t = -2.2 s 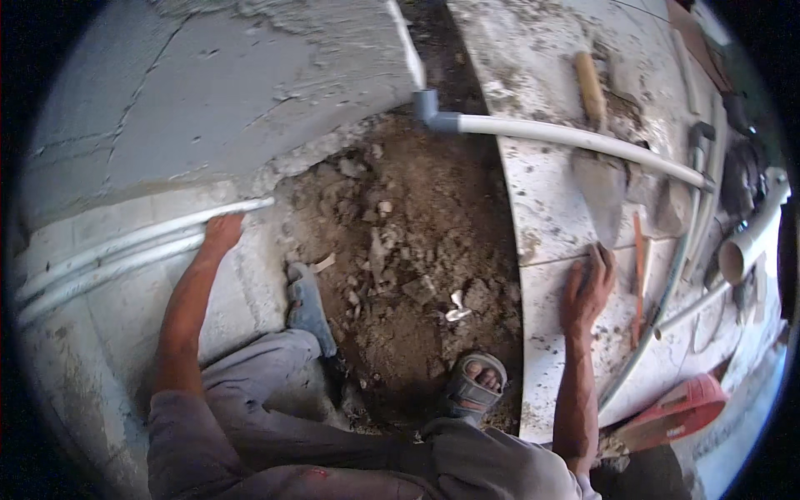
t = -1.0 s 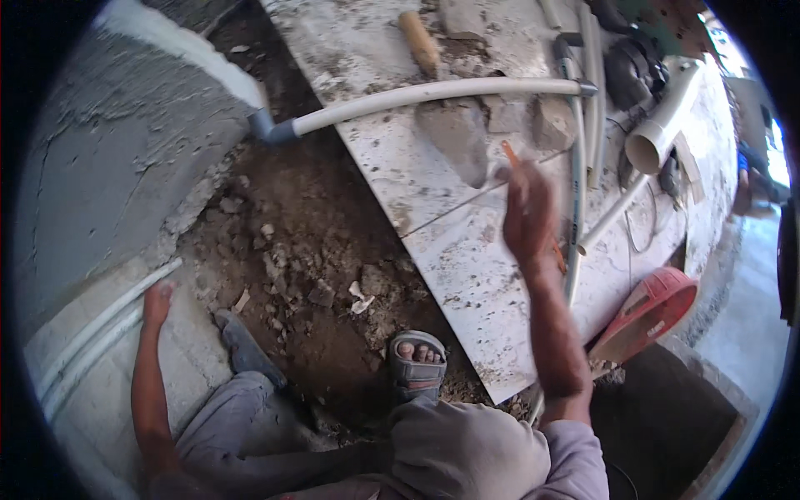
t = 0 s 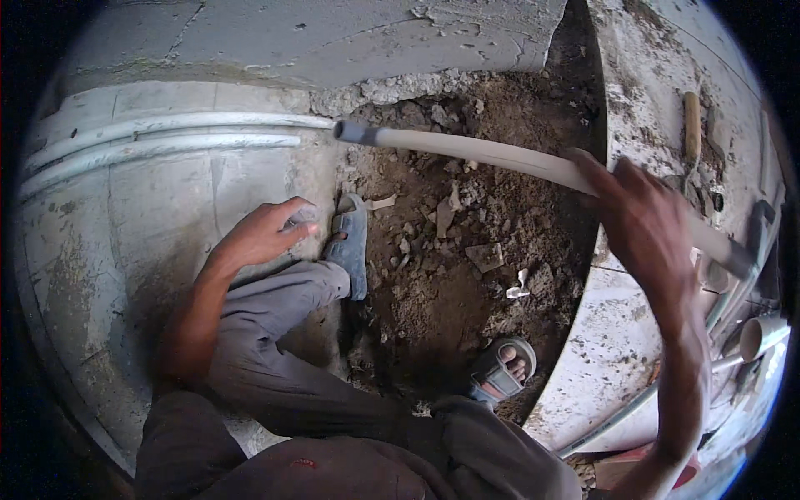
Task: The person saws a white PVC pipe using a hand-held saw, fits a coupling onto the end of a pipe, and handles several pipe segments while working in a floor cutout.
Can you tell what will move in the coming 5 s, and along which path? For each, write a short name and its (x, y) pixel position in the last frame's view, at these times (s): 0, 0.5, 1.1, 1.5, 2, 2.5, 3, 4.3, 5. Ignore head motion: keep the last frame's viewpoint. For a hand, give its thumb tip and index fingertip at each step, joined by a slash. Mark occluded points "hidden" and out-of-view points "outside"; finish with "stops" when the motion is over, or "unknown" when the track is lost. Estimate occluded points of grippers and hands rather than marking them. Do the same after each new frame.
white PVC pipe with grey elbows and coupling: (550, 167) (473, 125) (453, 127) (454, 129) (451, 128) (446, 130) (442, 129) (443, 128) (440, 135)
left hand: (312, 229)/(311, 212) (320, 246)/(318, 226) (321, 258)/(322, 234) (324, 260)/(325, 237) (321, 258)/(323, 233) (327, 261)/(330, 238) (284, 150)/(285, 131) (300, 141)/(302, 132) (288, 137)/(302, 131)
right hand: (612, 197)/(591, 160) (482, 127)/(463, 107) (464, 129)/(441, 113) (473, 132)/(451, 116) (460, 132)/(444, 119) (466, 135)/(448, 118) (465, 133)/(446, 117) (465, 136)/(453, 115) (405, 138)/(388, 126)

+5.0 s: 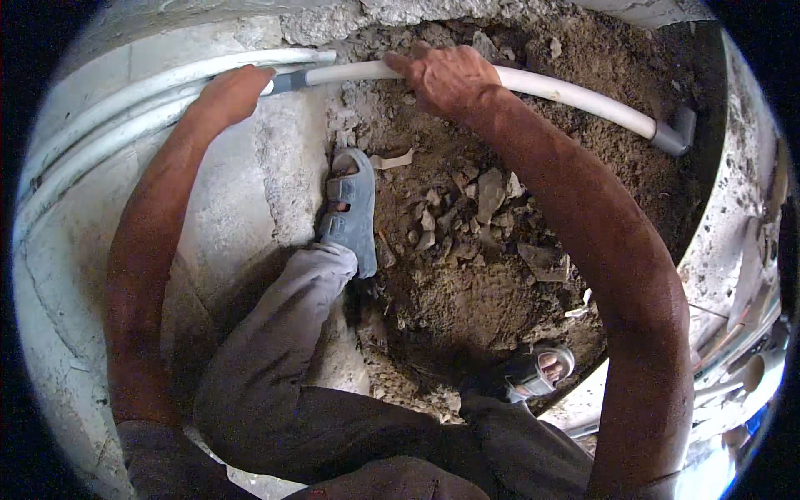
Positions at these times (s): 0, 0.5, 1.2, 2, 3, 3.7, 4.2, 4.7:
white PVC pipe with grey elbows and coupling: (475, 75) (476, 73) (478, 76) (463, 68) (492, 59) stops
left hand: (249, 87)/(268, 75) (248, 95)/(266, 72) (325, 118)/(323, 103) (317, 63)/(324, 59) (326, 110)/(335, 106) (480, 322)/(498, 286) (400, 176)/(423, 156) (323, 213)/(325, 200)
right hand: (423, 77)/(396, 59) (428, 80)/(396, 59) (432, 80)/(413, 59) (428, 79)/(414, 54) (568, 354)/(556, 341) (674, 326)/(679, 319) (608, 318)/(618, 310) (686, 322)/(701, 315)

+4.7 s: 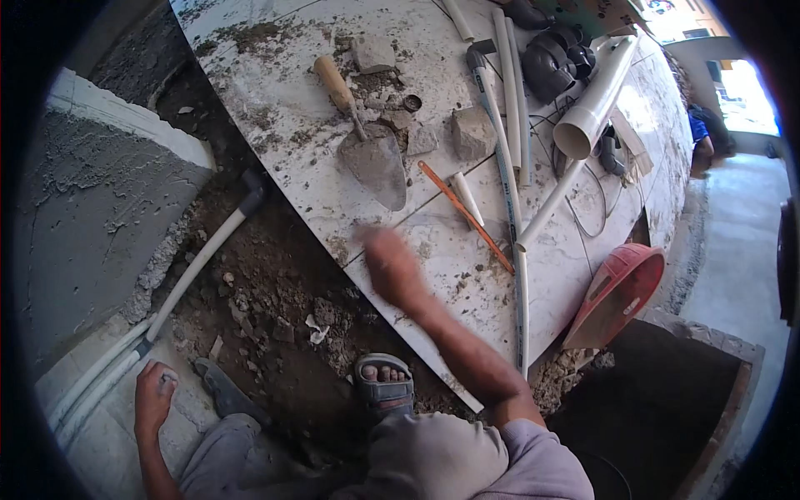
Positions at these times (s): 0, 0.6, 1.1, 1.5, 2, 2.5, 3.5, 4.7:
medium-length white PVC pipe: (510, 87) (510, 87) (510, 87) (514, 87) (525, 86) (507, 52) (412, 89) (415, 78)
long white PVC pipe with grey elbow: (518, 237) (513, 245) (513, 258) (415, 220) stops
left hand: (174, 387)/(171, 381) (182, 395)/(176, 376) (184, 393)/(176, 370) (188, 392)/(180, 369) (193, 395)/(186, 380) (194, 408)/(187, 400) (195, 405)/(181, 400) (194, 410)/(182, 406)
right hand: (373, 253)/(363, 240) (502, 171)/(508, 147) (505, 178)/(509, 154) (528, 157)/(535, 142) (541, 145)/(535, 147) (497, 150)/(493, 147) (421, 170)/(437, 158) (464, 48)/(459, 36)

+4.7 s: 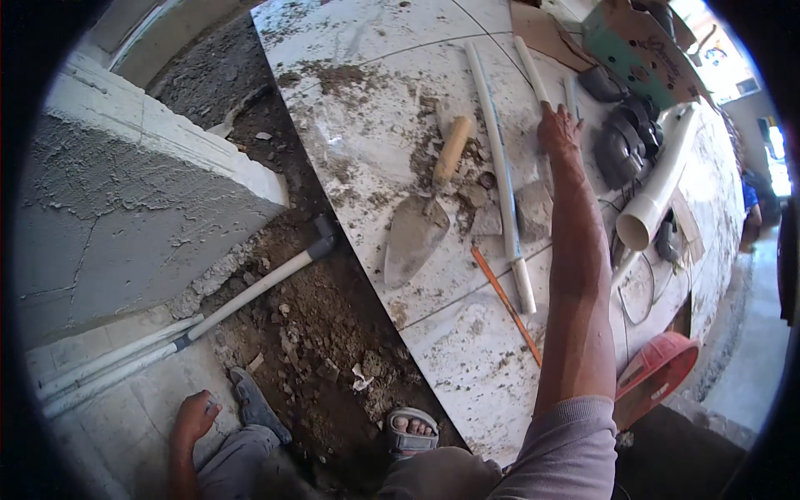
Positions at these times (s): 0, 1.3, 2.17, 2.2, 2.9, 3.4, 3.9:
short white PVC pipe: (534, 75) (284, 376) (267, 440) (268, 442) (299, 473) (296, 470) (293, 473)
left hand: (220, 413)/(209, 406) (223, 418)/(196, 381) (233, 435)/(235, 425) (240, 443)/(240, 431) (286, 488)/(276, 475) (282, 476)/(273, 467) (285, 485)/(273, 471)
right hand: (545, 119)/(541, 105) (354, 320)/(352, 327) (330, 441)/(338, 427) (334, 446)/(341, 431) (356, 469)/(337, 455) (347, 477)/(337, 458) (344, 476)/(333, 459)

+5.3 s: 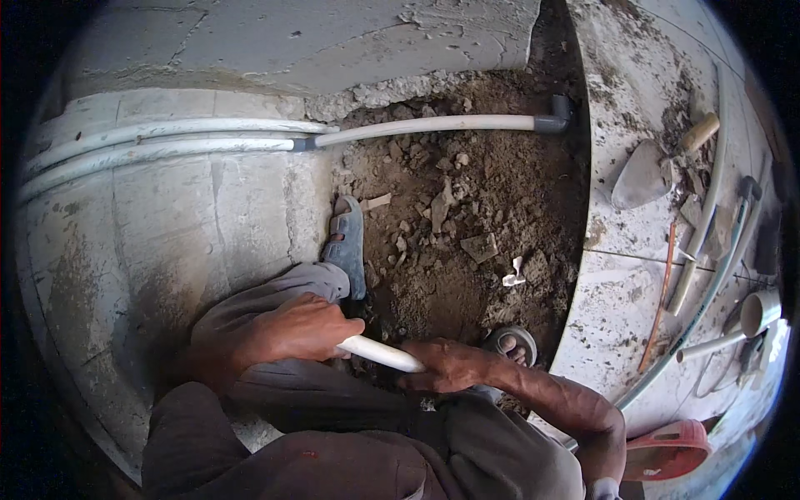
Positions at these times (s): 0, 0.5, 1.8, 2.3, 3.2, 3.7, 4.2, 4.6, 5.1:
short white PVC pipe: (378, 352) (378, 341) (374, 334) (367, 326) (371, 337) (375, 336) (367, 331) (475, 199) (733, 213)
left hand: (344, 350)/(346, 332) (359, 360)/(344, 326) (377, 336)/(368, 302) (380, 343)/(385, 325) (359, 356)/(353, 329) (369, 370)/(374, 332) (370, 364)/(379, 325) (350, 322)/(353, 289) (347, 343)/(346, 337)
right hand: (407, 382)/(411, 358) (400, 366)/(409, 353) (398, 380)/(391, 354) (400, 365)/(396, 344) (463, 342)/(458, 332) (390, 364)/(389, 324) (388, 379)/(388, 347) (472, 273)/(491, 242) (707, 242)/(726, 219)

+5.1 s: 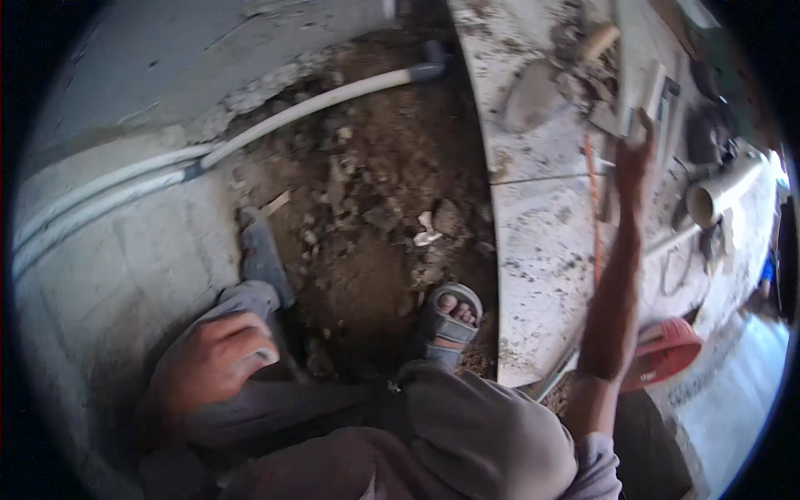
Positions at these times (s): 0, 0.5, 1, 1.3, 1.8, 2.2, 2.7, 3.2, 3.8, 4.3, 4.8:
short white PVC pipe: (649, 106) (645, 96) (643, 91) (637, 91) (644, 94) (642, 91) stops
left hand: (272, 363)/(268, 357) (291, 378)/(273, 355) (293, 382)/(271, 358) (294, 383)/(275, 361) (285, 379)/(272, 362) (295, 365)/(294, 358) (286, 345)/(286, 338) (294, 314)/(303, 315) (314, 291)/(321, 289) (327, 274)/(320, 274) (322, 286)/(306, 284)
right hand: (626, 141)/(642, 113) (630, 128)/(632, 104) (622, 125)/(631, 101) (623, 126)/(627, 102) (618, 122)/(626, 97) (613, 127)/(629, 101) (600, 127)/(623, 103) (602, 129)/(630, 105) (612, 125)/(629, 102) (606, 131)/(629, 104) (605, 130)/(628, 102)

